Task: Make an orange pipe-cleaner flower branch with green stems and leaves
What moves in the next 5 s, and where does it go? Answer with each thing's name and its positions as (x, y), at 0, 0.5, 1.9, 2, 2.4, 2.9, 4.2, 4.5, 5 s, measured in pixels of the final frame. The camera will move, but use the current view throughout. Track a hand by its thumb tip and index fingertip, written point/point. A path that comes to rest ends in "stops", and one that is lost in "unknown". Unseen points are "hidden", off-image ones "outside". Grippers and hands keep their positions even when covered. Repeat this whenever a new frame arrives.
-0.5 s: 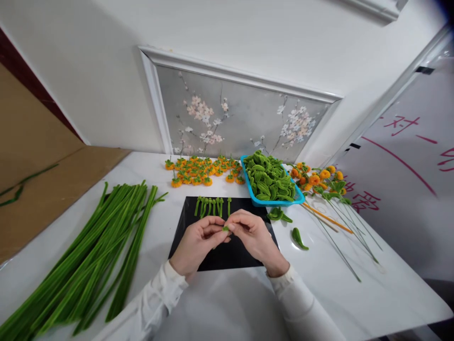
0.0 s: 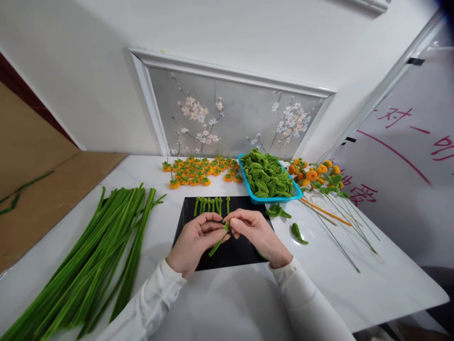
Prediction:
short green pipe-cleaner stem: (219, 242) (221, 245) (226, 224) (226, 227) (225, 231) (223, 232) (223, 244) (222, 250) (215, 229)
left hand: (229, 230)/(223, 220) (230, 229)/(223, 222) (228, 230)/(228, 228) (228, 231)/(230, 230) (229, 231)/(231, 244) (226, 228)/(230, 241) (223, 220)/(234, 237) (232, 235)/(232, 242) (220, 223)/(213, 218)
right hand: (230, 221)/(223, 224) (228, 226)/(225, 231) (233, 221)/(228, 221) (230, 223)/(228, 225) (229, 225)/(226, 229) (234, 223)/(228, 220) (234, 224)/(230, 228) (230, 229)/(227, 232) (219, 233)/(219, 231)

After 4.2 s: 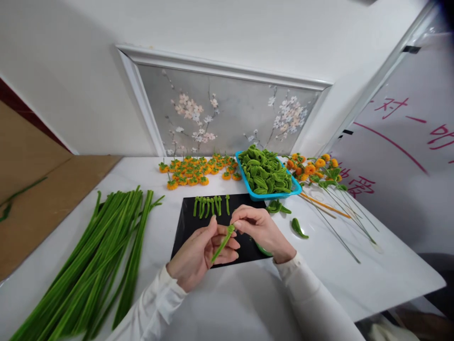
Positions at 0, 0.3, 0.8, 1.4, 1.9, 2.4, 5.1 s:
short green pipe-cleaner stem: (223, 243) (222, 250) (214, 229) (217, 221) (225, 207) (221, 205) (222, 201)
left hand: (223, 220)/(235, 236) (233, 234)/(232, 241) (219, 222)/(212, 218) (217, 221)/(217, 215) (227, 229)/(226, 227) (226, 227)/(226, 231) (184, 195)/(198, 179)
right hand: (234, 224)/(230, 227) (230, 228)/(227, 232) (219, 233)/(219, 231) (218, 229)/(216, 235) (227, 214)/(230, 215) (222, 210)/(225, 215) unknown

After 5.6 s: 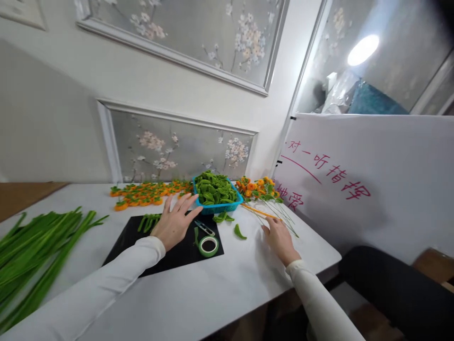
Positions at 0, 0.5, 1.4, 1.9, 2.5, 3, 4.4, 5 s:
orange pipe-cleaner flower branch: (252, 192) (252, 190) (255, 184) (201, 179) (162, 189) (162, 202) (159, 206) (159, 196)
left hand: (186, 216)/(202, 208) (218, 216)/(231, 213) (210, 234)/(224, 234) (198, 202)/(204, 199) (171, 213)/(177, 215) (171, 223)/(176, 230) (169, 216)/(166, 225) (171, 210)/(166, 220)
right hand: (264, 225)/(264, 218) (256, 216)/(256, 214) (273, 198)/(268, 197) (221, 220)/(216, 216) (192, 202)/(196, 187) (187, 216)/(185, 205) (178, 210)/(177, 211) (196, 200)/(194, 194)

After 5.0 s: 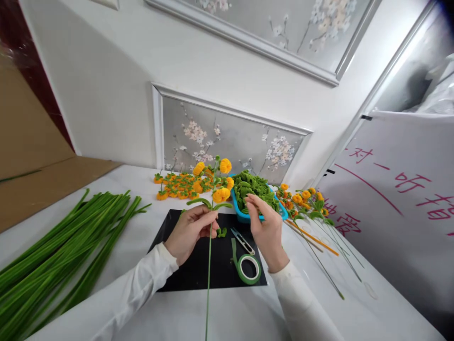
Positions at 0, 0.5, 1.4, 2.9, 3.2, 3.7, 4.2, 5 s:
orange pipe-cleaner flower branch: (212, 197) (229, 209) (225, 202) (236, 204) (238, 212) (241, 213) (233, 210) (235, 200)
left hand: (220, 214)/(214, 225) (228, 228)/(219, 240) (220, 231)/(217, 242) (231, 231)/(226, 248) (234, 240)/(228, 262) (239, 247)/(232, 269) (232, 239)/(224, 262) (232, 226)/(228, 225)
right hand: (248, 207)/(245, 198) (230, 220)/(231, 221) (242, 224)/(241, 211) (256, 212)/(257, 193) (255, 211)/(254, 196) (260, 210)/(256, 201) (266, 210)/(267, 194) (254, 217)/(249, 211)

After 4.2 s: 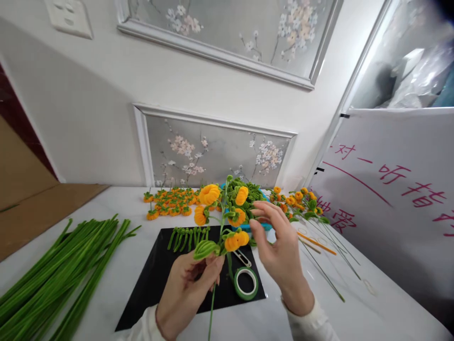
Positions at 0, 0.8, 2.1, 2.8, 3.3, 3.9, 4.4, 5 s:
orange pipe-cleaner flower branch: (221, 227) (222, 217) (218, 222) (224, 218) (226, 219) (215, 215) (219, 214) (230, 222)
left hand: (222, 259)/(215, 286) (220, 246)/(217, 244) (218, 243)/(216, 253) (219, 248)/(222, 258) (217, 249)/(219, 263) (216, 234)/(214, 244) (214, 244)/(212, 245) (223, 247)/(219, 255)
right hand: (253, 224)/(252, 208) (241, 233)/(236, 228) (235, 227)/(230, 215) (239, 228)/(234, 215) (230, 243)/(219, 232) (274, 222)/(271, 204) (267, 213)/(266, 196) (262, 209)/(255, 202)

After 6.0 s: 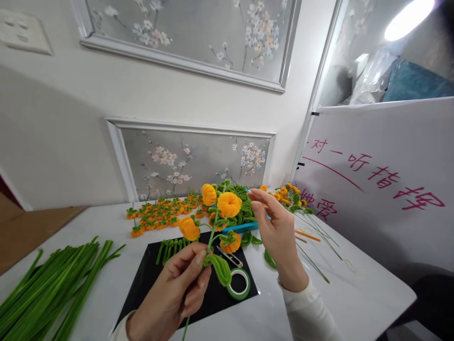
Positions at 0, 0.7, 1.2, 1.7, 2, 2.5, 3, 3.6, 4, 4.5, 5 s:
orange pipe-cleaner flower branch: (215, 227) (211, 234) (206, 229) (207, 228) (203, 228) (211, 234) (218, 237) (221, 227) (221, 227) (223, 224) (230, 251)
left hand: (211, 254)/(208, 264) (199, 263)/(189, 278) (200, 261)/(184, 275) (197, 260)/(183, 275) (199, 261)/(186, 272) (200, 264)/(202, 264) (204, 263)/(205, 271) (211, 256)/(211, 262) (219, 257)/(208, 273) (213, 247)/(209, 241) (228, 269)/(226, 272)
right hand: (253, 204)/(250, 192) (241, 191)/(233, 187) (235, 197)/(234, 192) (238, 193)/(232, 186) (230, 200)/(225, 199) (237, 194)/(231, 193) (233, 197)/(233, 204) (237, 192)/(240, 200) (240, 192)/(242, 201) (239, 190)/(239, 195) (239, 212)/(241, 217)

